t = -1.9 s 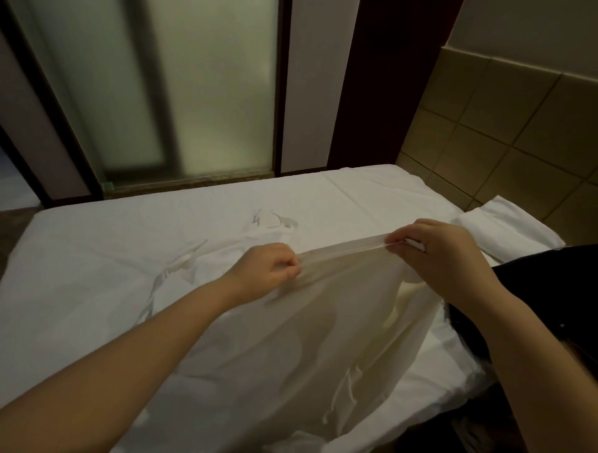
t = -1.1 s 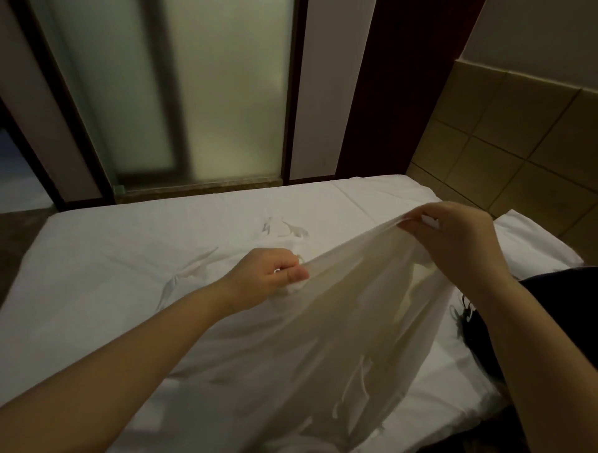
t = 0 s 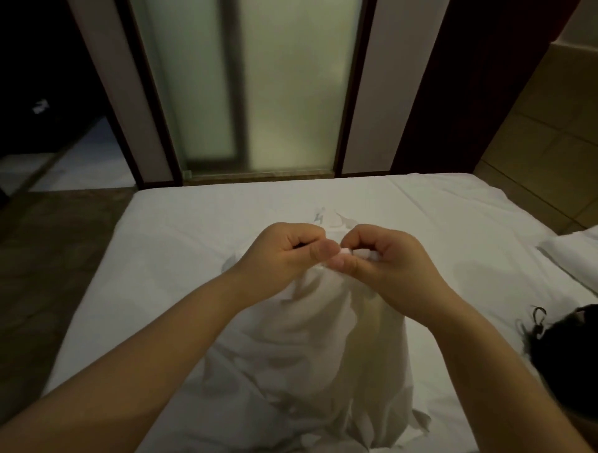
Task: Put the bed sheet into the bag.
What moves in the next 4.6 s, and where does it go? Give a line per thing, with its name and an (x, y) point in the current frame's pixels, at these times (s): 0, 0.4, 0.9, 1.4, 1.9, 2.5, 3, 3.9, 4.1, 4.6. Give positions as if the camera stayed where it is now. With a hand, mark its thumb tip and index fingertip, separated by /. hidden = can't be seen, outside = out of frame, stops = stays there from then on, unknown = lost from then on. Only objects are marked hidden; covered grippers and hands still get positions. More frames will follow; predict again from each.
white bed sheet: (313, 350) (291, 348) (315, 325) (401, 177) outside outside outside (355, 225) (340, 255) (340, 268)
left hand: (344, 239)/(325, 264) (333, 273)/(332, 279) (377, 240)/(352, 242) (392, 78)/(383, 107) outside unknown
right hand: (329, 257)/(334, 258) (341, 247)/(349, 253) (400, 236)/(404, 235) outside outside unknown

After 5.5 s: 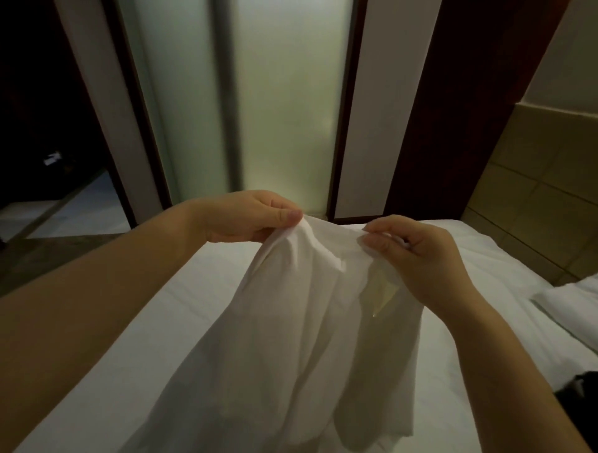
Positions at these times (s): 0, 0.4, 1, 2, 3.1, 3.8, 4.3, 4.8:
white bed sheet: (313, 346) (300, 359) (327, 322) outside outside (299, 244) (295, 269) (290, 277)
left hand: (315, 218)/(309, 237) (289, 220)/(296, 230) (307, 174)/(310, 190) outside outside (247, 137)/(246, 150) (236, 162)/(236, 168) (235, 188)/(233, 197)
right hand: (362, 234)/(359, 231) (338, 244)/(338, 248) (354, 172)/(359, 181) outside outside (353, 134)/(351, 136) (357, 167)/(355, 170) (350, 178)/(347, 183)

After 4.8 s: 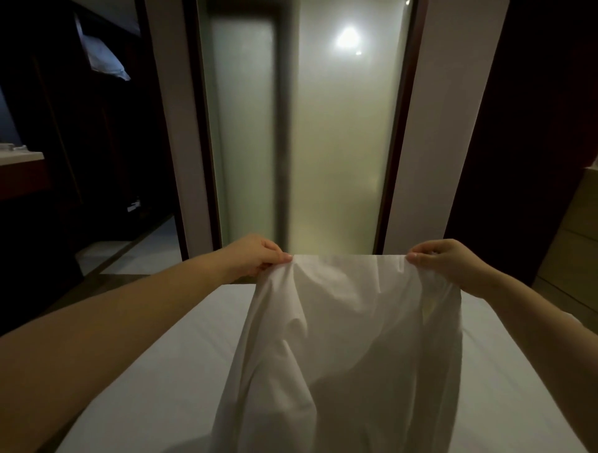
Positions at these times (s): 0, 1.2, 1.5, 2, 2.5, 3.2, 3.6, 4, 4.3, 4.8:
white bed sheet: (341, 355) (338, 277) (355, 311) (388, 350) (396, 332) (395, 368) (393, 349) (390, 351) (397, 377) (393, 374)
left hand: (293, 259)/(291, 268) (293, 186)/(291, 194) (317, 252)/(313, 246) (351, 288)/(350, 294) (368, 218)/(371, 230) (394, 255)/(399, 265) (374, 246)/(375, 261) (369, 231)/(365, 244) (370, 251)/(378, 253) (369, 247)/(380, 257)
right hand: (406, 255)/(403, 260) (406, 151)/(401, 152) (403, 163)/(397, 165) (430, 193)/(423, 196) (478, 199)/(475, 201) (406, 233)/(412, 240) (447, 194)/(444, 195) (469, 217)/(462, 220) (466, 259)/(461, 262) (466, 227)/(460, 228)

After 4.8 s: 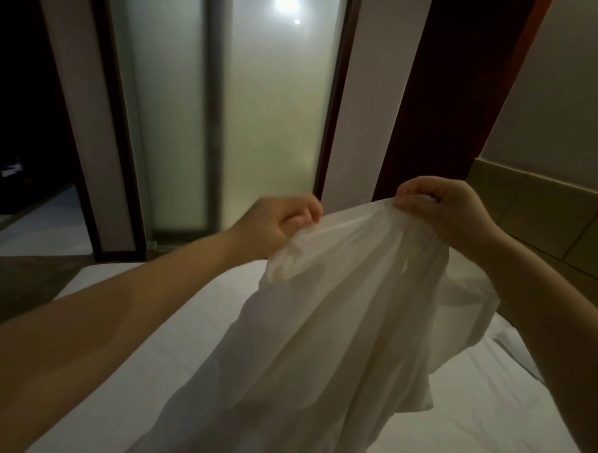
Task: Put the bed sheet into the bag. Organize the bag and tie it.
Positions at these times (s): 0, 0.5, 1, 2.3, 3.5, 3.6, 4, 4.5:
white bed sheet: (327, 332) (336, 344) (335, 335) (350, 325) (316, 317) (300, 327) (254, 344) (264, 323)
left hand: (308, 215)/(318, 223) (321, 274)/(331, 277) (296, 264)/(292, 278) (335, 205)/(327, 217) (270, 202)/(251, 216) (279, 210)/(258, 221) (224, 242)/(228, 253) (188, 267)/(185, 277)
right hand: (393, 197)/(389, 197) (382, 201)/(380, 204) (416, 197)/(414, 197) (343, 181)/(358, 183) (327, 163)/(324, 148) (276, 197)/(273, 188) (242, 197)/(265, 208) (274, 168)/(297, 186)

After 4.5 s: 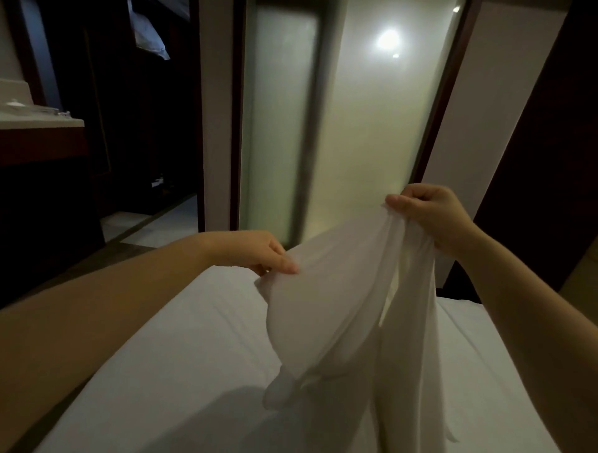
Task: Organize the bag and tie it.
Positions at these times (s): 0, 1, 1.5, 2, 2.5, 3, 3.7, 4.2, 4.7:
white bed sheet: (360, 332) (392, 348) (388, 356) (373, 355) (358, 362) (380, 389) (393, 416) (405, 418) (427, 448)
left hand: (302, 270)/(296, 279) (354, 265)/(357, 249) (390, 263)/(393, 257) (319, 259)/(318, 266) (306, 225)/(308, 234) (318, 269)/(326, 271) (392, 343)/(381, 336) (398, 322)/(399, 332) (408, 364)/(404, 354)
right hand: (382, 196)/(403, 213) (417, 228)/(427, 237) (402, 238)/(415, 249) (427, 218)/(436, 240) (428, 241)/(437, 259) (448, 238)/(452, 257) (456, 245)/(461, 263) (467, 259)/(475, 278) (516, 298)/(523, 324)

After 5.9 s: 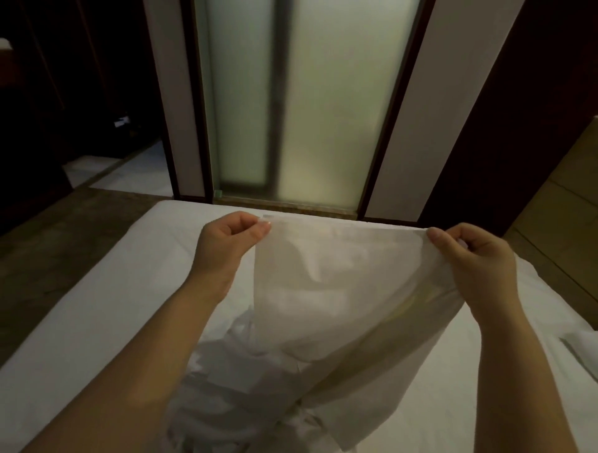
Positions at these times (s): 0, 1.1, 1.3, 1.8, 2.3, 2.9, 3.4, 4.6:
white bed sheet: (322, 336) (173, 352) (99, 404) (57, 435) (170, 402) (226, 282) (200, 277) (183, 341)
left hand: (266, 219)/(270, 222) (152, 216)/(158, 208) (159, 249)/(158, 242) (125, 264)/(107, 255) (193, 222)/(185, 219) (251, 83)/(244, 66) (223, 117)/(225, 109) (203, 214)/(222, 217)
right hand: (429, 226)/(434, 250) (276, 234)/(272, 240) (167, 260)/(162, 258) (114, 310)/(107, 284) (220, 230)/(217, 244) (231, 89)/(233, 116) (228, 101)/(230, 131) (226, 205)/(226, 202)

